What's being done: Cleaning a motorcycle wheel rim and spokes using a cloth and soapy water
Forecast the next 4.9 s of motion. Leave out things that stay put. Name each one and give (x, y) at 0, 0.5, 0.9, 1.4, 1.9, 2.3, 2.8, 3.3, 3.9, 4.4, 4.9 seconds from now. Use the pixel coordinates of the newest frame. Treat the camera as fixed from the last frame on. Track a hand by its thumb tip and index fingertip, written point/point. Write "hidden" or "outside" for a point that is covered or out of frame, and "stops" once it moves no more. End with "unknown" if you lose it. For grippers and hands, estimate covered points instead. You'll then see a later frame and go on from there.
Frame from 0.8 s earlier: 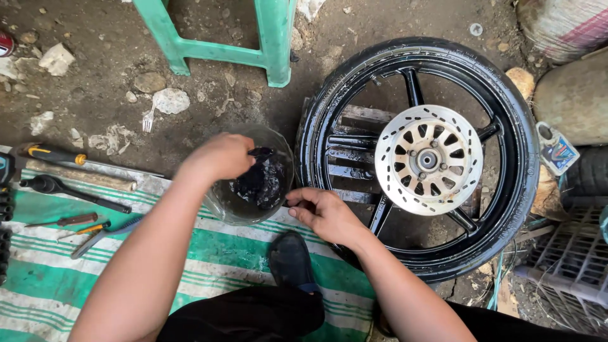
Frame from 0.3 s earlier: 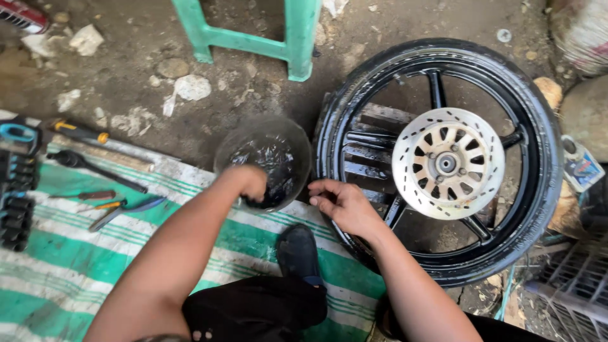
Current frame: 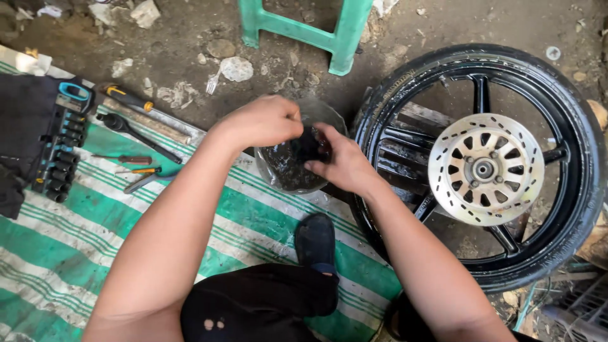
dark cleaning cloth: (308, 145) (295, 155) (296, 147) (304, 161) (296, 166) (290, 155) (340, 164) (414, 178) (509, 235) (471, 235) (490, 243)
black motorcycle wheel with tire and brake disc: (478, 168) (478, 168) (478, 168) (478, 168) (478, 168) (478, 168) (478, 168) (478, 168) (478, 168) (460, 171) (471, 185)
left hand: (301, 128)/(299, 132) (303, 115)/(313, 121) (285, 153)/(293, 133) (313, 133)/(301, 141) (309, 142)/(309, 132) (294, 120)/(300, 134) (292, 112)/(298, 125) (298, 145)/(288, 133) (315, 138)/(303, 131) (359, 258)/(397, 227) (372, 255)/(420, 230)
right hand: (310, 165)/(311, 136) (316, 192)/(312, 182) (291, 147)/(297, 144) (296, 152)/(312, 143) (281, 166)/(286, 153) (276, 167)/(286, 165) (286, 163)/(297, 150) (403, 200)/(415, 173) (522, 257)/(512, 238) (474, 255)/(470, 240) (499, 259)/(494, 246)

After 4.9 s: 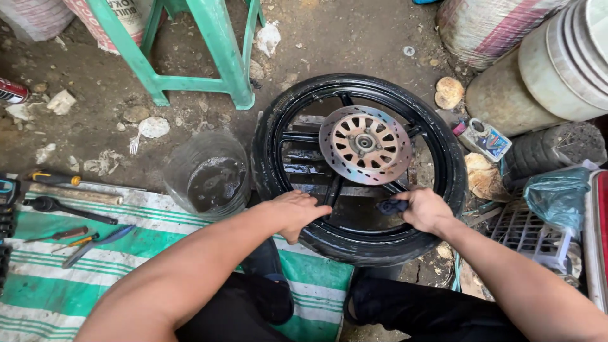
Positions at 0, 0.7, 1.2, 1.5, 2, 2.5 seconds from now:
dark cleaning cloth: (391, 206) (518, 178) (516, 163) (516, 155) (479, 181) hidden
black motorcycle wheel with tire and brake disc: (360, 163) (432, 192) (475, 92) (491, 86) (470, 114) (471, 87)
left hand: (291, 244)/(326, 211) (336, 235)/(373, 207) (468, 57)/(488, 75) (516, 42)/(512, 70) (419, 111)/(457, 104) (457, 52)/(481, 55)
right hand: (400, 217)/(395, 207) (520, 210)/(490, 200) outside/(587, 143) (497, 163)/(503, 142) (475, 197)/(505, 159) (466, 120)/(465, 103)

